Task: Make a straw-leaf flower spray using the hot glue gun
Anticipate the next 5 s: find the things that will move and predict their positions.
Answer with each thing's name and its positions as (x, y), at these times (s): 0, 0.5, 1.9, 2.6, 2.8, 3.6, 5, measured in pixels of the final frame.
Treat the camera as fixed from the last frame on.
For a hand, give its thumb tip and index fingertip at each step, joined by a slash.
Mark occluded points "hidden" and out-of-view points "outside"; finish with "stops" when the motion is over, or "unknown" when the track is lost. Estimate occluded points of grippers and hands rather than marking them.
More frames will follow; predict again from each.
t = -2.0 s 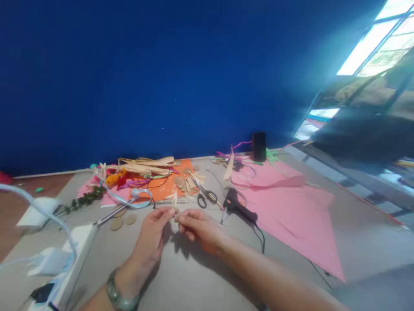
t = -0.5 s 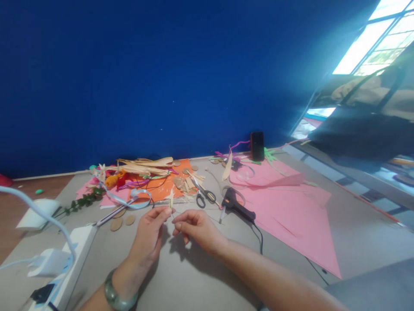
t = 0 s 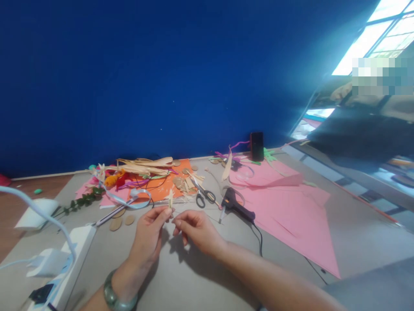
right hand: (174, 220)/(174, 225) (175, 219)/(176, 227) (174, 223)/(176, 223) (181, 216)/(183, 222) (179, 217)/(181, 222) (176, 221)/(179, 226) (173, 224)/(176, 229)

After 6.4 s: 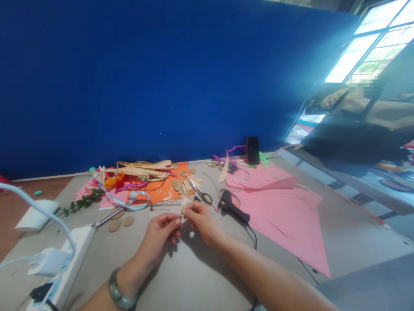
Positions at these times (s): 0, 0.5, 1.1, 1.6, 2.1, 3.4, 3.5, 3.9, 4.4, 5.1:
black hot glue gun: (230, 206) (230, 206) (230, 206) (230, 206) (227, 203) (202, 204) (202, 204) (203, 205) stops
right hand: (181, 209)/(185, 214) (180, 211)/(184, 216) (179, 211)/(183, 217) (192, 203)/(191, 201) (234, 211)/(234, 205) (202, 213)/(218, 230) (202, 213)/(218, 231) (202, 214)/(217, 230) (203, 217)/(221, 235) (203, 218)/(214, 227)

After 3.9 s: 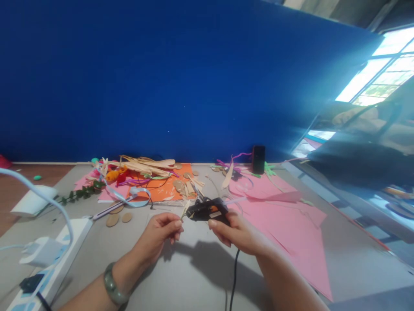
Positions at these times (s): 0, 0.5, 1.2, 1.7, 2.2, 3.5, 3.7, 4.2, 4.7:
black hot glue gun: (209, 210) (209, 212) (210, 213) (211, 214) (213, 214) (215, 212) (204, 215) (192, 236) (194, 244)
right hand: (208, 219)/(221, 237) (208, 223)/(225, 243) (208, 224)/(219, 235) (209, 224)/(222, 239) (210, 224)/(213, 231) (211, 222)/(217, 230) (215, 222)/(208, 213) (207, 245)/(197, 231) (190, 230)/(184, 221)

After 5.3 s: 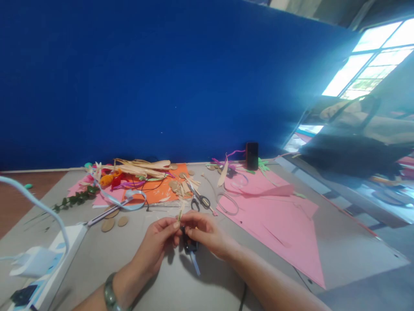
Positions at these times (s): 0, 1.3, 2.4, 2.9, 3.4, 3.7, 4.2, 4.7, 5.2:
small straw-leaf sprig on a thin stem: (181, 213) (181, 213) (181, 213) (181, 213) (180, 212) (184, 215) (186, 220) stops
left hand: (181, 222)/(181, 225) (181, 222)/(180, 227) (181, 223)/(180, 226) (181, 223)/(180, 225) (178, 220)/(178, 220) (183, 226)/(184, 226) (185, 228)/(185, 226) (186, 231)/(185, 229) (188, 232)/(186, 230)
right hand: (185, 230)/(179, 222) (185, 233)/(179, 222) (186, 231)/(182, 218) (186, 229)/(182, 219) (186, 221)/(186, 217) (184, 222)/(185, 220) (187, 218)/(189, 223) (186, 216)/(190, 223) (184, 218)/(190, 229)

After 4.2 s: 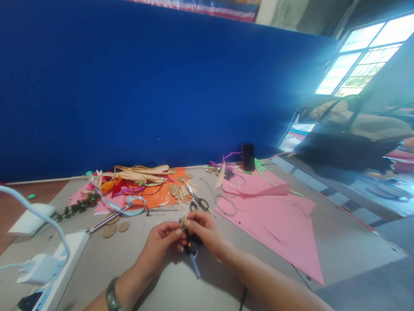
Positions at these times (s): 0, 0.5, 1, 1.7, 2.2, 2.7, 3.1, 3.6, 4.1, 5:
left hand: (183, 231)/(184, 229) (184, 233)/(184, 232) (186, 234)/(185, 232) (186, 232)/(182, 235) (185, 231)/(180, 238) (182, 233)/(179, 238) (182, 231)/(181, 235) (183, 231)/(182, 234) (182, 230)/(181, 237) (184, 231)/(183, 234)
right hand: (184, 220)/(186, 225) (183, 219)/(188, 225) (182, 220)/(188, 231) (181, 223)/(185, 233) (180, 225)/(184, 234) (179, 225)/(184, 236) (181, 223)/(187, 233) (181, 222)/(187, 232) (180, 225)/(185, 233) (182, 222)/(187, 229)

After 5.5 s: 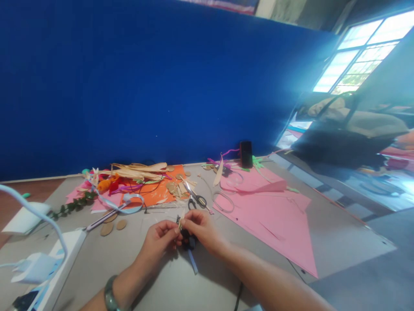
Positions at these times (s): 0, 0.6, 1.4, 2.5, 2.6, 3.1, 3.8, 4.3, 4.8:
small straw-leaf sprig on a thin stem: (180, 224) (180, 224) (180, 224) (147, 196) (146, 196) (143, 194) (145, 194) (148, 195) (163, 201)
left hand: (182, 227)/(179, 232) (183, 228)/(179, 235) (181, 229)/(179, 232) (150, 202)/(150, 204) (149, 201)/(149, 203) (147, 201)/(147, 201) (150, 202)/(148, 201) (153, 204)/(149, 202) (167, 212)/(163, 209)
right hand: (180, 220)/(184, 225) (180, 221)/(184, 226) (180, 220)/(184, 225) (206, 234)/(201, 227) (207, 238)/(201, 230) (212, 242)/(207, 239) (158, 203)/(164, 200) (168, 195)/(166, 197) (181, 206)/(171, 199)

